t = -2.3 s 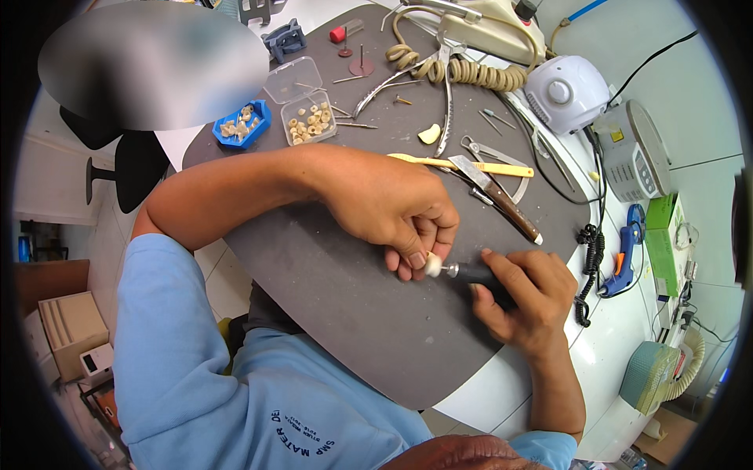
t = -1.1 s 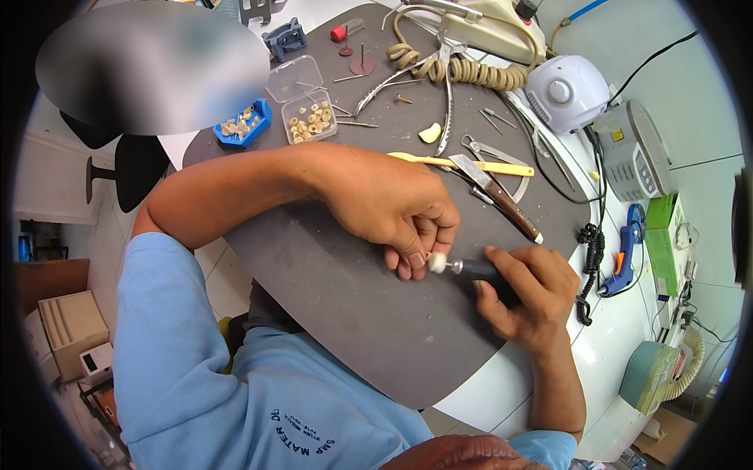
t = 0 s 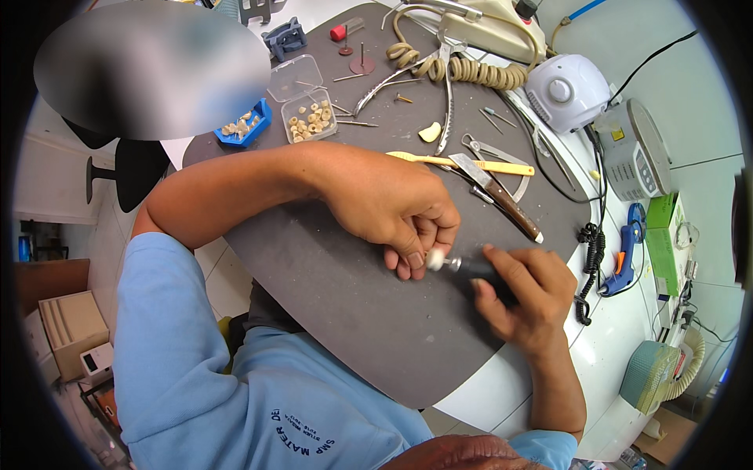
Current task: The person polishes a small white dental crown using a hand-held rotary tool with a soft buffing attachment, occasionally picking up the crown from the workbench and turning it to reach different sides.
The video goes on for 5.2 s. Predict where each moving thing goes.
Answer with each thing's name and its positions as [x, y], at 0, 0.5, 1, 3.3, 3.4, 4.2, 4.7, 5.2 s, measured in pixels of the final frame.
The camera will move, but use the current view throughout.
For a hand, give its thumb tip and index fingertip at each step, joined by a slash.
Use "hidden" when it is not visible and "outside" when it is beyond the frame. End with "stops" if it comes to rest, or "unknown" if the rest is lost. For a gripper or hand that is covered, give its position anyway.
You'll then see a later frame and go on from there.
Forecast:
black rotary tool with white buffing wheel: [476, 269] [477, 271] [473, 275] [493, 262] [493, 261] [484, 267] [479, 271] [482, 263]
left hand: [418, 266]/[426, 262] [419, 265]/[426, 263] [420, 265]/[426, 262] [423, 255]/[433, 257] [423, 254]/[434, 256] [423, 255]/[431, 257] [421, 256]/[431, 257] [429, 249]/[440, 249]
right hand: [474, 286]/[487, 255] [479, 286]/[489, 255] [478, 287]/[490, 254] [484, 273]/[502, 241] [484, 273]/[502, 241] unknown

